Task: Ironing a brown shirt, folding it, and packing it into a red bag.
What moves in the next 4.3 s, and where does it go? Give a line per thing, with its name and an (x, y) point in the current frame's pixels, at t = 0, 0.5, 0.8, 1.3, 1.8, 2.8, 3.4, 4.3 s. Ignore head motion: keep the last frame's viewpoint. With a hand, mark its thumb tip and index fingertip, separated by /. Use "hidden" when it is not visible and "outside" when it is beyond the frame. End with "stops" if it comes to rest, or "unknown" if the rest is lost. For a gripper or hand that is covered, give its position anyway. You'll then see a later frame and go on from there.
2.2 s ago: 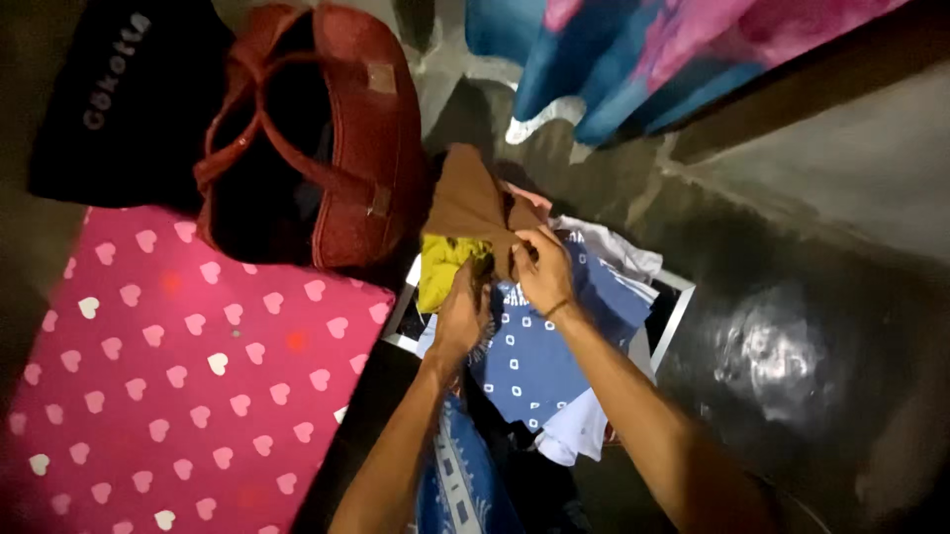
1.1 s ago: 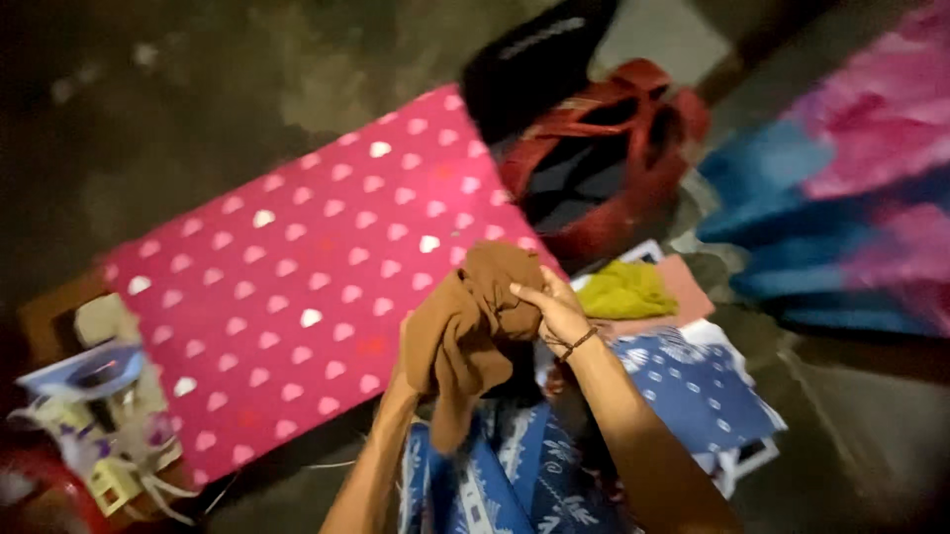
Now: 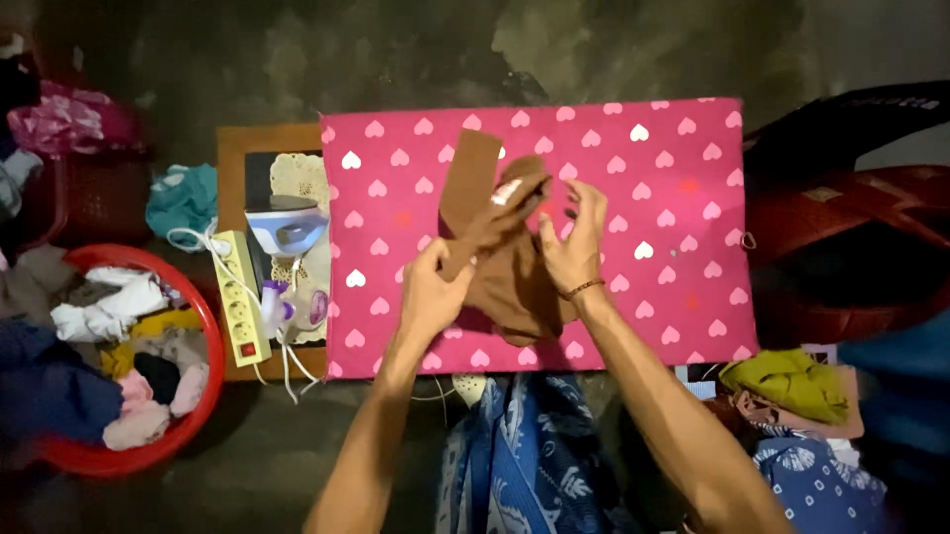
brown shirt: (508, 260) (459, 241) (469, 241) (492, 274) (542, 252) (625, 251) (701, 148) (536, 198)
left hand: (471, 264)/(452, 267) (418, 244)/(406, 235) (402, 244)/(399, 235) (496, 270)/(522, 260) (463, 196)/(464, 181) (609, 177)/(607, 169) (595, 126)/(597, 125) (423, 216)/(419, 210)
right hand: (542, 213)/(568, 180) (531, 289)/(526, 265) (540, 280)/(538, 256) (491, 286)/(487, 195) (618, 211)/(632, 202) (733, 247)/(716, 227) (643, 251)/(654, 225) (472, 307)/(475, 303)

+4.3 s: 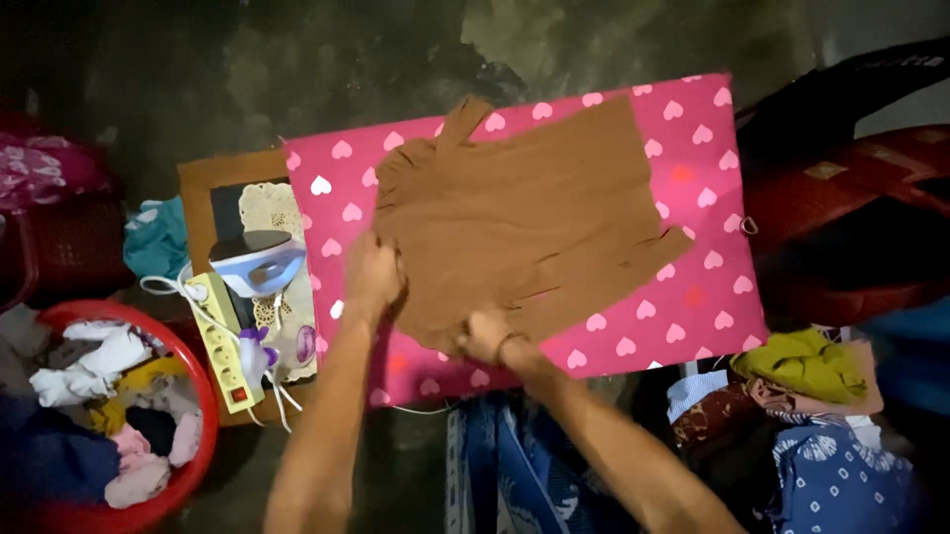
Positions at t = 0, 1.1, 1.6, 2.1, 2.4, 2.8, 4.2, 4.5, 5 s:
left hand: (397, 256)/(392, 248) (488, 373)/(473, 356) (513, 383)/(506, 357) (517, 370)/(503, 352) (519, 373)/(501, 358) (513, 378)/(494, 366) (475, 337)/(470, 340) (405, 340)/(386, 341) (410, 353)/(403, 358)
right hand: (459, 342)/(462, 336) (567, 299)/(570, 286) (577, 317)/(575, 304) (578, 304)/(571, 284) (581, 296)/(579, 291) (587, 318)/(615, 290) (623, 297)/(646, 301) (473, 356)/(478, 333) (441, 391)/(439, 376)

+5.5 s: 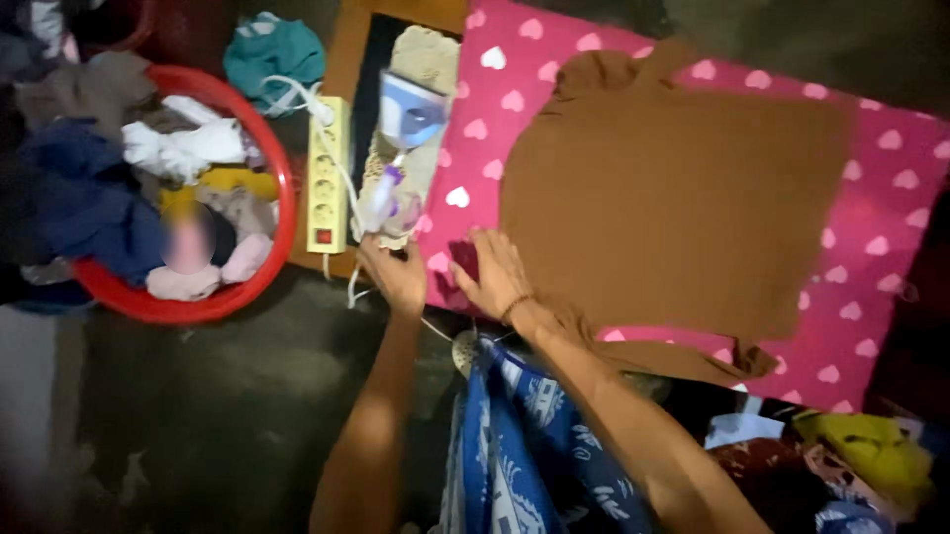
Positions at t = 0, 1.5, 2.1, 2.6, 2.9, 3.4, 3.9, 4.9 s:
white and purple spray bottle: (389, 208) (651, 277) (747, 297) (758, 336) (662, 346) (651, 358) (764, 382) (396, 238)
left hand: (408, 243)/(372, 229) (589, 284)/(576, 246) (681, 285)/(671, 253) (671, 312)/(664, 284) (578, 340)/(571, 324) (609, 328)/(601, 323) (730, 365)/(738, 345) (401, 253)/(382, 224)
right hand: (455, 266)/(471, 232) (639, 263)/(657, 255) (746, 277)/(770, 276) (755, 312)/(771, 311) (653, 337)/(667, 329) (641, 343)/(659, 336) (769, 355)/(788, 361) (420, 245)/(425, 190)

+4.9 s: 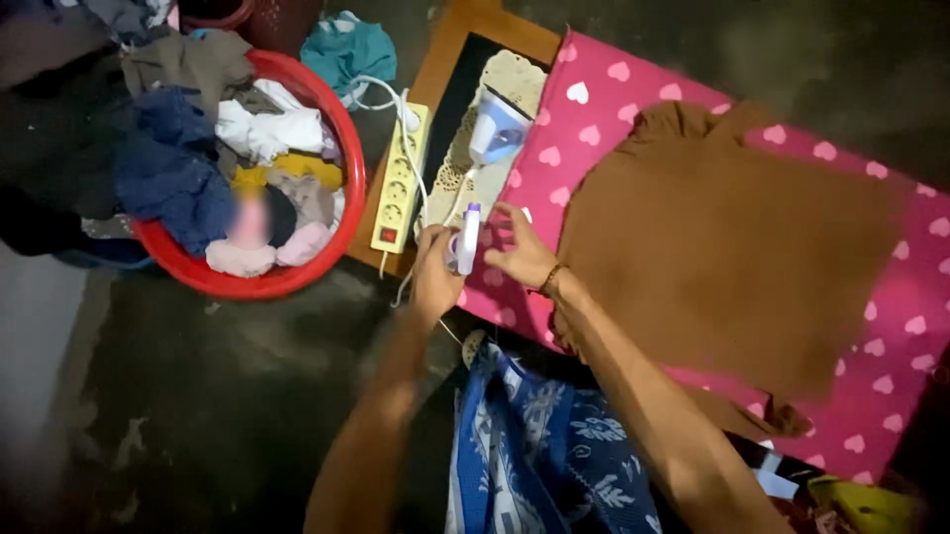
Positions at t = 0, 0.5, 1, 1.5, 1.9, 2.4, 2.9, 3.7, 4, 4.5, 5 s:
white and purple spray bottle: (465, 245) (449, 240) (463, 254) (461, 270) stops
blue and white iron: (499, 131) (513, 135) (545, 126) (542, 138) (531, 153) (564, 188) (693, 270) (664, 251) (666, 237) (705, 239) (690, 244)
left hand: (465, 260)/(454, 230) (462, 255)/(457, 224) (468, 264)/(450, 237) (438, 288)/(418, 238) (396, 321)/(382, 311) (470, 357)/(466, 360) (603, 364)/(598, 363) (608, 219)/(590, 190) (615, 204)/(602, 205) (663, 227)/(669, 197) (630, 245)/(636, 199)
right hand: (485, 256)/(497, 206) (484, 159)/(496, 154) (522, 145)/(521, 141) (523, 165)/(519, 151) (517, 184)/(513, 170) (570, 212)/(565, 204) (698, 254)/(701, 260) (663, 228)/(677, 234) (669, 209)/(681, 213) (717, 213)/(726, 223) (699, 217)/(707, 220)

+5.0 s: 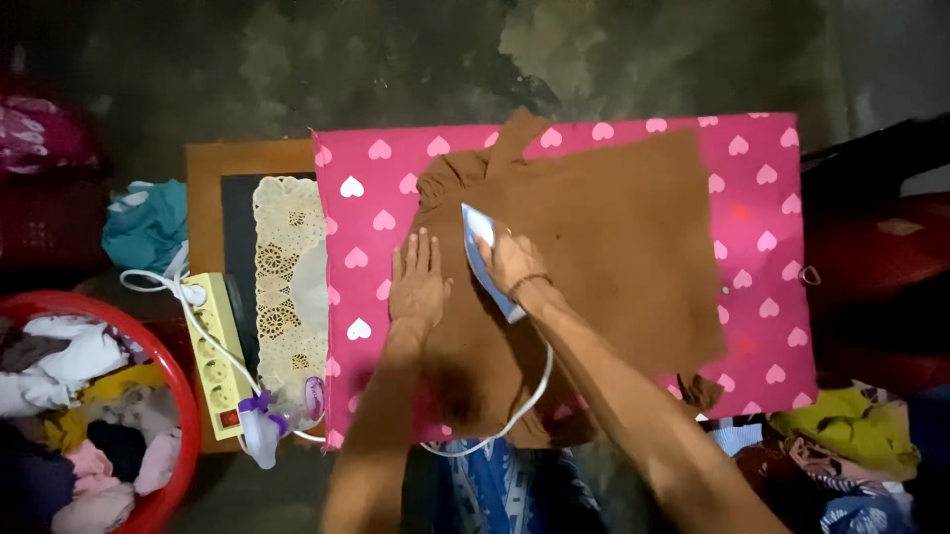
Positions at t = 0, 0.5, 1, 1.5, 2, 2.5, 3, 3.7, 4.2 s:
blue and white iron: (491, 261) (546, 276) (553, 273) (564, 253) (528, 222) (506, 227) (460, 287) (448, 313) (455, 354)
left hand: (450, 281)/(431, 237) (468, 283)/(446, 245) (502, 282)/(481, 239) (499, 287)/(481, 245) (497, 281)/(477, 237) (471, 285)/(460, 243) (414, 275)/(408, 275) (408, 290)/(402, 292) (390, 302)/(389, 299)
right hand: (478, 237)/(494, 231) (541, 255)/(545, 237) (543, 254)/(545, 232) (557, 226)/(569, 217) (519, 194)/(525, 178) (496, 200)/(502, 186) (447, 268)/(450, 244) (434, 301)/(438, 275) (432, 346)/(434, 312)

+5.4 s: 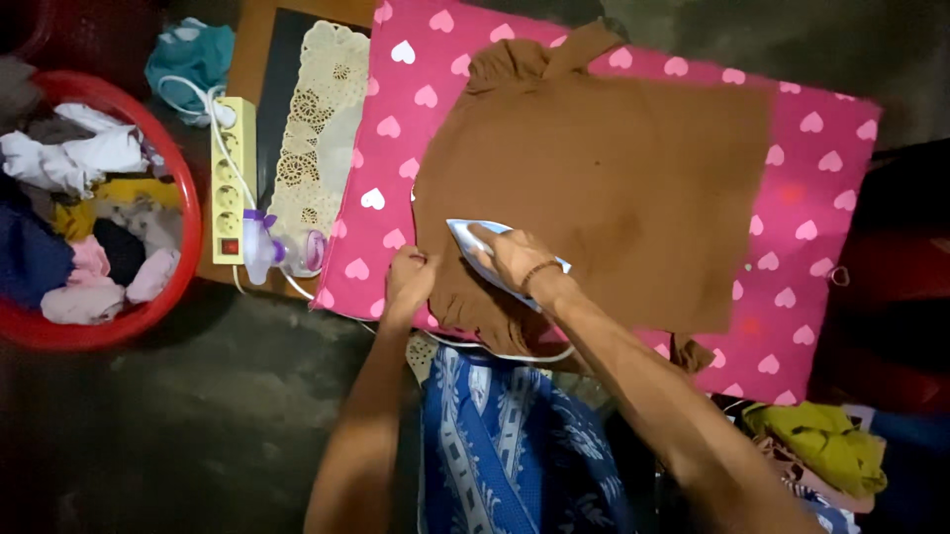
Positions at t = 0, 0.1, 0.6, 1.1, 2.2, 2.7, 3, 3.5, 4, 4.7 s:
blue and white iron: (500, 260) (488, 263) (498, 258) (543, 269) (514, 244) (542, 250) (610, 279) (678, 279) (680, 292) (741, 288)
left hand: (435, 258)/(423, 256) (424, 263)/(418, 263) (443, 292)/(436, 292) (449, 291)/(436, 297) (439, 216)/(437, 210) (448, 216)/(443, 206) (534, 272)/(537, 251) (544, 300)/(531, 249) (604, 332)/(604, 299) (628, 339)/(628, 322)
right hand: (476, 252)/(471, 229) (465, 254)/(459, 232) (475, 251)/(471, 228) (521, 261)/(518, 236) (501, 221)/(509, 199) (525, 242)/(525, 214) (604, 256)/(608, 235) (680, 263)/(693, 240) (676, 275)/(687, 252) (745, 266)/(759, 246)

